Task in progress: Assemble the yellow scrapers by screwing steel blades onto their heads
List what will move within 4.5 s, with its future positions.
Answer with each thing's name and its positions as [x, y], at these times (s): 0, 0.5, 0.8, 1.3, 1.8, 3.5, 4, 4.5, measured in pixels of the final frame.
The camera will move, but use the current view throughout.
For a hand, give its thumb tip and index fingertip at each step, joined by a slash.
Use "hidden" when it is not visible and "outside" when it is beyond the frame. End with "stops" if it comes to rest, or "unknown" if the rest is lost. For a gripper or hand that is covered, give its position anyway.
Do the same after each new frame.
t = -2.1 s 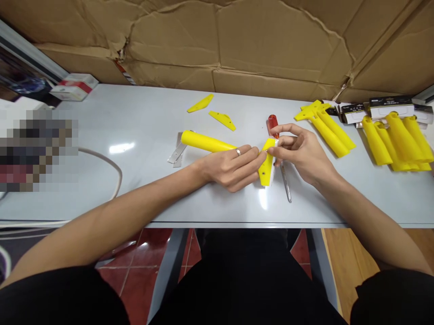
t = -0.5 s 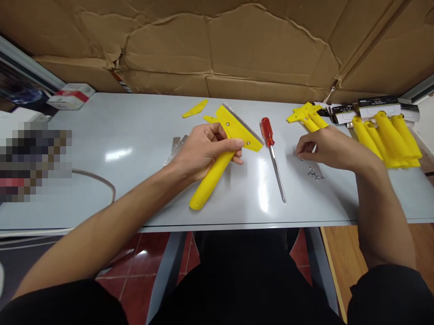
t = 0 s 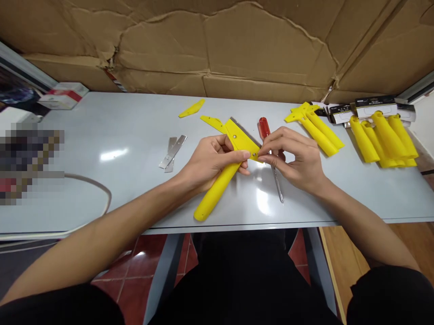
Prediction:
yellow scraper with steel blade: [230, 168] [228, 170] [228, 168] [228, 165] [234, 153] [228, 148] stops
red-handled screwdriver: [272, 160] [272, 160] [272, 160] [272, 160] [272, 160] hidden [287, 74] [289, 74]
left hand: [261, 158]/[237, 154] [265, 162]/[237, 159] [265, 161]/[241, 159] [264, 158]/[240, 156] [261, 161]/[236, 159] [252, 152]/[240, 160] stops
right hand: [258, 162]/[258, 156] [251, 168]/[259, 153] [255, 171]/[257, 148] [252, 167]/[254, 146] [256, 164]/[251, 149] unknown

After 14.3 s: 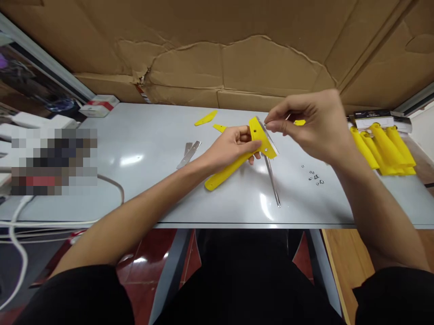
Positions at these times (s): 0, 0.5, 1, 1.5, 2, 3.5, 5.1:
yellow scraper with steel blade: [243, 158] [243, 154] [236, 150] [222, 143] [225, 147] [249, 168] [239, 155]
red-handled screwdriver: [269, 165] [269, 165] [269, 165] [269, 165] [269, 165] [269, 165] [282, 165]
left hand: [272, 144]/[263, 144] [268, 150]/[261, 154] [259, 148]/[259, 148] [253, 145]/[253, 147] [252, 149]/[255, 150] [281, 157]/[260, 147] [264, 162]/[259, 162]
right hand: [264, 123]/[267, 123] [255, 134]/[260, 135] [276, 132]/[274, 134] [257, 151]/[262, 149] [254, 151]/[266, 136] [273, 155]/[271, 149] [276, 150]/[275, 126]

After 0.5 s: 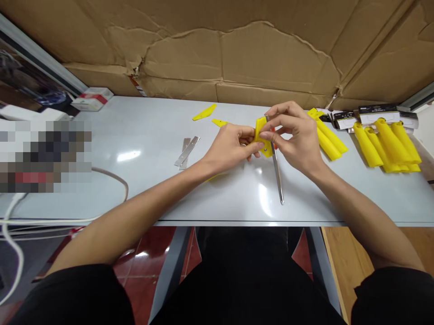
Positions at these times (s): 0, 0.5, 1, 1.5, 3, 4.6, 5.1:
yellow scraper with steel blade: [244, 151] [236, 146] [222, 139] [225, 143] [250, 165] [239, 152] [233, 146]
red-handled screwdriver: [275, 160] [275, 160] [275, 160] [275, 160] [275, 160] [284, 162] [293, 136]
left hand: [270, 146]/[262, 151] [261, 144]/[261, 145] [254, 142]/[254, 143] [253, 146]/[256, 147] [284, 154]/[262, 144] [265, 159]/[261, 159] [260, 152]/[253, 153]
right hand: [257, 130]/[261, 131] [279, 127]/[276, 130] [259, 148]/[264, 146] [256, 147]/[268, 132] [276, 151]/[274, 146] [278, 147]/[277, 122] unknown

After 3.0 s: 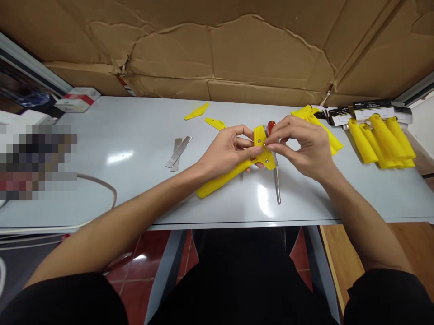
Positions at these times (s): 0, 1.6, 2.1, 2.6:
yellow scraper with steel blade: [241, 165] [231, 152] [225, 146] [223, 144]
red-handled screwdriver: [275, 161] [279, 160] [286, 133] [299, 87]
left hand: [276, 153]/[254, 142] [258, 158]/[254, 159] [253, 151]/[247, 153] [248, 151]/[245, 153]
right hand: [267, 150]/[266, 144] [272, 145]/[271, 120] unknown

